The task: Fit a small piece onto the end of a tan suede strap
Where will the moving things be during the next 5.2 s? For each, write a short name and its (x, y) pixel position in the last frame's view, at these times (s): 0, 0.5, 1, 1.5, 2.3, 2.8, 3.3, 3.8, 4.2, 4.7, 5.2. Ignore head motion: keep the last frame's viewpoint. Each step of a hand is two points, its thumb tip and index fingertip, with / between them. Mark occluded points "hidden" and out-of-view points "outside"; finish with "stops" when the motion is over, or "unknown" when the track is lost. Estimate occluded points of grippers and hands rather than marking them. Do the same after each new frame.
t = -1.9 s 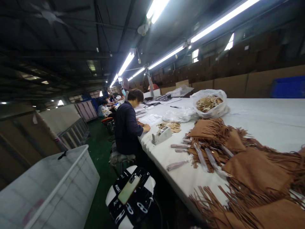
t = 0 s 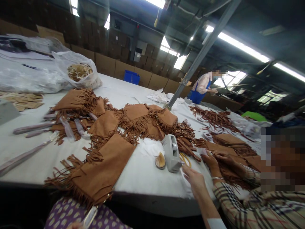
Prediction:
tan fringed suede pouch with straps: hidden (101, 170) (104, 162) (105, 161) (107, 161) (107, 162) (108, 161) (106, 162) (106, 166) (104, 167) (101, 165)
right hand: (183, 165)/(183, 168) (178, 176)/(178, 185) (92, 218)/outside (87, 214)/(93, 224) (91, 212)/(96, 223) (95, 211)/(99, 224) (86, 220)/(89, 212) (88, 219)/(88, 211) (91, 208)/(82, 210) (100, 207)/(102, 195) (102, 209)/(96, 220)

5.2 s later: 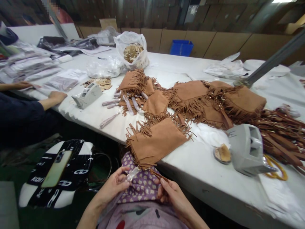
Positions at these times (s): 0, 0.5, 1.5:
left hand: (130, 181)/(130, 169) (107, 206)/(112, 197) (144, 172)/(146, 164)
right hand: (160, 177)/(154, 182) (160, 174)/(161, 167) (151, 178)/(149, 185)

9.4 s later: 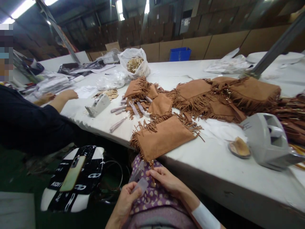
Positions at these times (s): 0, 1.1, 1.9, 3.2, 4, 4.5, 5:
small translucent protective sleeve: (142, 186) (141, 191) (145, 186) (154, 179) (152, 176) (151, 176) (148, 178)
left hand: (142, 189)/(141, 191) (140, 193)/(139, 199) (147, 183)/(149, 190) (154, 163)/(158, 168) (151, 164)/(152, 166) (152, 162)/(151, 162) (146, 165)/(147, 164)
right hand: (149, 171)/(147, 176) (147, 168)/(146, 172) (145, 169)/(146, 175) (152, 158)/(155, 168) (153, 163)/(151, 170) (151, 162)/(149, 167) (149, 166)/(149, 169)

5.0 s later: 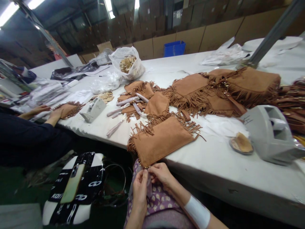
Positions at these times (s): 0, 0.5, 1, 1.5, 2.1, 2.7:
left hand: (146, 169)/(147, 168) (148, 171)/(150, 171) (147, 173)/(149, 172) (146, 185)/(149, 171) (146, 189)/(154, 175) (148, 180)/(145, 174)
right hand: (149, 170)/(150, 173) (148, 171)/(150, 175) (150, 173)/(151, 174) (148, 172)/(149, 176) (148, 171)/(153, 179) (148, 172)/(150, 177)

